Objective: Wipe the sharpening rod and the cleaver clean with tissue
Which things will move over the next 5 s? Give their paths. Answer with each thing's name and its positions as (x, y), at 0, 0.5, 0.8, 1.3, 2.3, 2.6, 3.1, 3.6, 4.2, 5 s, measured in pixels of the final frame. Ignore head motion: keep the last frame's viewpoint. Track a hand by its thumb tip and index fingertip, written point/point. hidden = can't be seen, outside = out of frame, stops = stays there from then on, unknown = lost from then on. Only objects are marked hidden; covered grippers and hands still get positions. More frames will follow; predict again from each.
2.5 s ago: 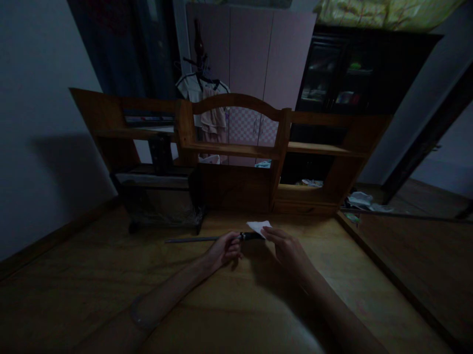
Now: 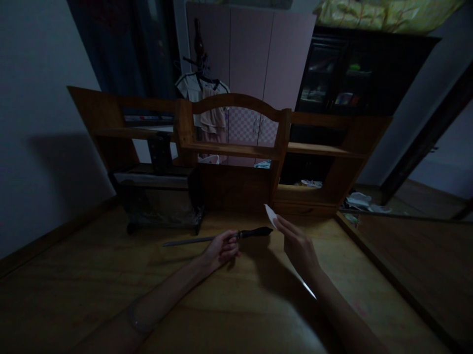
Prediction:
sharpening rod with black handle: (218, 238) (217, 237) (215, 236) (217, 235) (217, 238) (219, 243) (224, 251) (224, 254) (225, 258) (224, 253)
white tissue: (271, 216) (257, 222) (257, 221) (265, 234) (275, 219) (273, 220) (282, 216) (251, 242) (267, 267) hidden
left hand: (237, 231)/(231, 242) (235, 229)/(228, 240) (233, 227)/(226, 238) (234, 225)/(231, 239) (235, 226)/(233, 236) (239, 229)/(236, 240) (248, 241)/(245, 250) unknown
right hand: (289, 237)/(272, 221) (281, 243)/(258, 231) (280, 244)/(257, 231) (271, 238)/(263, 231) (289, 226)/(290, 222) (286, 222)/(283, 219) (284, 232)/(283, 216) (268, 254)/(249, 238) (269, 243)/(271, 258) (270, 239)/(267, 248)

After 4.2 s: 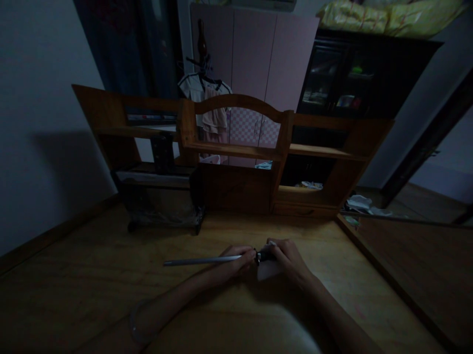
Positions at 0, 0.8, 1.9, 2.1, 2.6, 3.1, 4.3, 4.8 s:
sharpening rod with black handle: (225, 259) (224, 254) (218, 244) (218, 242) stops
white tissue: (268, 268) hidden (257, 235) (261, 240) (264, 247) (269, 247) (265, 229) (267, 233)
left hand: (255, 251)/(250, 265) (253, 246)/(248, 259) (243, 234)/(239, 246) (243, 235)/(237, 247) (242, 235)/(235, 248) (246, 239)/(238, 250) (243, 235)/(236, 247) (242, 234)/(235, 247)
right hand: (270, 244)/(272, 259) (270, 240)/(267, 249) (276, 234)/(261, 231) (271, 236)/(267, 233) (273, 237)/(267, 234) (275, 236)/(269, 238) (279, 231)/(275, 227) (276, 235)/(268, 233)

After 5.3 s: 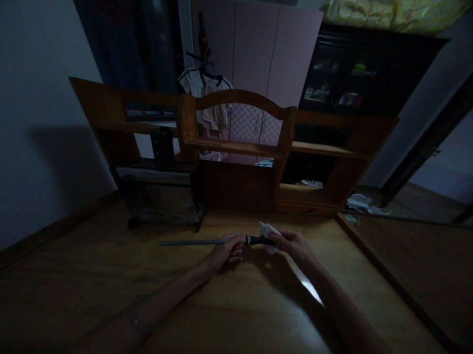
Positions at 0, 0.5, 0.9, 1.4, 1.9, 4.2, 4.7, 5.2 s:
sharpening rod with black handle: (220, 241) (219, 237) (217, 235) (210, 234) (210, 233) (233, 267) (232, 272) (226, 261)
white tissue: (268, 235) (261, 231) (261, 230) (266, 234) (280, 227) (281, 235) (278, 233) (276, 231)
left hand: (246, 234)/(240, 245) (242, 232)/(235, 243) (238, 229)/(232, 241) (231, 224)/(225, 235) (231, 224)/(225, 235) (255, 254)/(253, 261) (255, 256)/(252, 259) (246, 238)/(245, 242)
right hand: (273, 235)/(268, 238) (271, 238)/(264, 235) (271, 243)/(263, 234) (276, 230)/(272, 234) (291, 224)/(284, 220) (287, 228)/(287, 229) unknown

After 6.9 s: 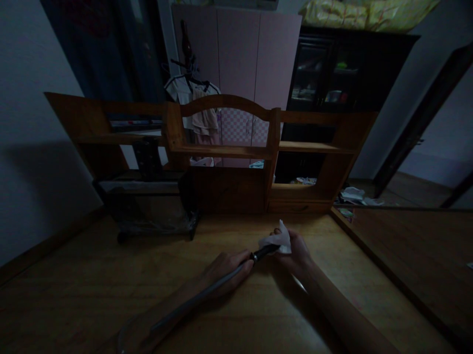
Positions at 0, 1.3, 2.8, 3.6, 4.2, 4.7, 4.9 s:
sharpening rod with black handle: (228, 277) (233, 283) (223, 270) (220, 255) (216, 247) stops
white tissue: (279, 240) (288, 243) (264, 257) (259, 248) (256, 241) (278, 229) (267, 228)
left hand: (252, 262)/(251, 268) (256, 270)/(256, 275) (250, 255)/(247, 272) (245, 244)/(237, 259) (239, 238)/(234, 251) stops
right hand: (281, 229)/(284, 234) (291, 225)/(297, 241) (261, 245)/(262, 259) unknown

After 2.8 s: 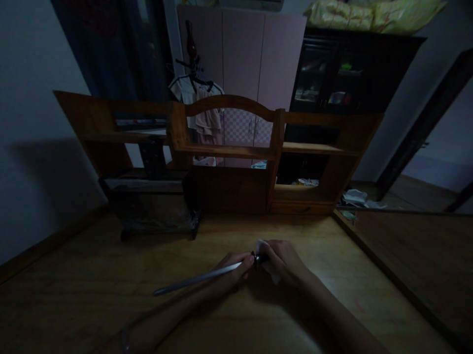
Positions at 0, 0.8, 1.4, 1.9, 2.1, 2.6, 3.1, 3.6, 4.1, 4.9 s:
sharpening rod with black handle: (225, 269) (222, 255) (218, 247) (216, 247) (217, 247) (218, 246) stops
white tissue: (266, 258) (262, 249) (259, 242) (281, 230) (269, 229) (260, 240) (260, 233) (255, 247) (270, 249) (257, 247)
left hand: (253, 255)/(249, 272) (247, 245)/(239, 259) (242, 238)/(236, 251) (239, 237)/(233, 251) (240, 238)/(235, 252) (239, 239)/(234, 253) (240, 241)/(236, 257) (241, 243)/(239, 260) (240, 242)/(235, 258) (239, 240)/(234, 255)

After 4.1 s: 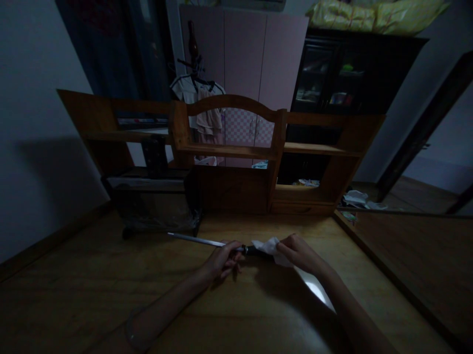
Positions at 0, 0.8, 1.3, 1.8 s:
white tissue: (271, 249) (258, 247) (269, 241) (266, 224)
right hand: (277, 245)/(288, 260) (273, 255)/(254, 248) (275, 242)/(282, 259) (278, 233)/(269, 220)

